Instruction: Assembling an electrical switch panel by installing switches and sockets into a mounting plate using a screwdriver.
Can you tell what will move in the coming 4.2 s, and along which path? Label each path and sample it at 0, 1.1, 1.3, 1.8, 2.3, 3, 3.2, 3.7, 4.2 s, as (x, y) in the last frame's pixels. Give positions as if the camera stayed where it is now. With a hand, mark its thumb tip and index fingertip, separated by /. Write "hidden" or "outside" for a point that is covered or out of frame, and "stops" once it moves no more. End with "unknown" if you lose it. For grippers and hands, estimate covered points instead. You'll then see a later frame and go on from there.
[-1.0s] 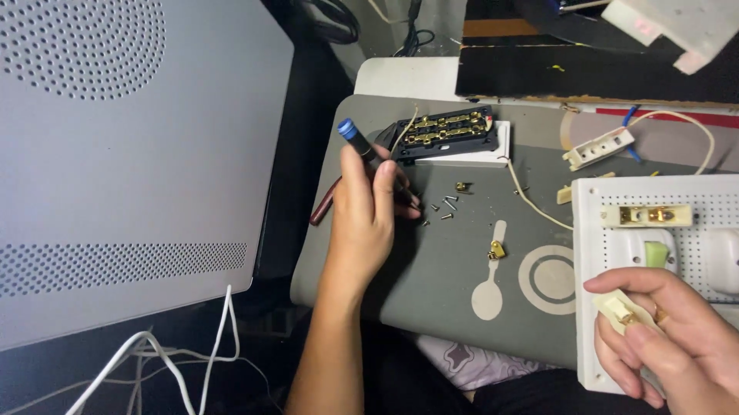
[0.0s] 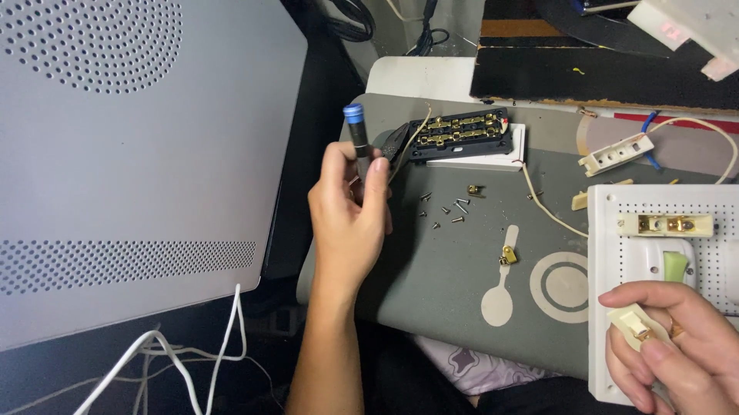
black screwdriver with blue cap: (361, 148) (467, 184) (468, 180) (370, 167) (393, 178) (435, 190) (542, 272) (536, 263) (519, 261)
cream plastic fuse cover: (636, 327) (642, 332) (649, 331) (696, 328) (625, 327) (599, 319) (582, 316) (574, 304) (557, 310)
left hand: (379, 161)/(377, 166) (467, 201)/(461, 181) (472, 193)/(463, 186) (401, 184)/(393, 182) (404, 201)/(401, 190) (456, 215)/(444, 201) (576, 334)/(545, 296) (571, 312)/(553, 298) (557, 317)/(550, 293)
right hand: (641, 341)/(603, 302) (650, 347)/(608, 306) (657, 345)/(614, 303) (702, 340)/(665, 295) (631, 339)/(589, 297) (605, 338)/(566, 292) (584, 333)/(553, 294) (586, 326)/(551, 277) (554, 319)/(541, 299)

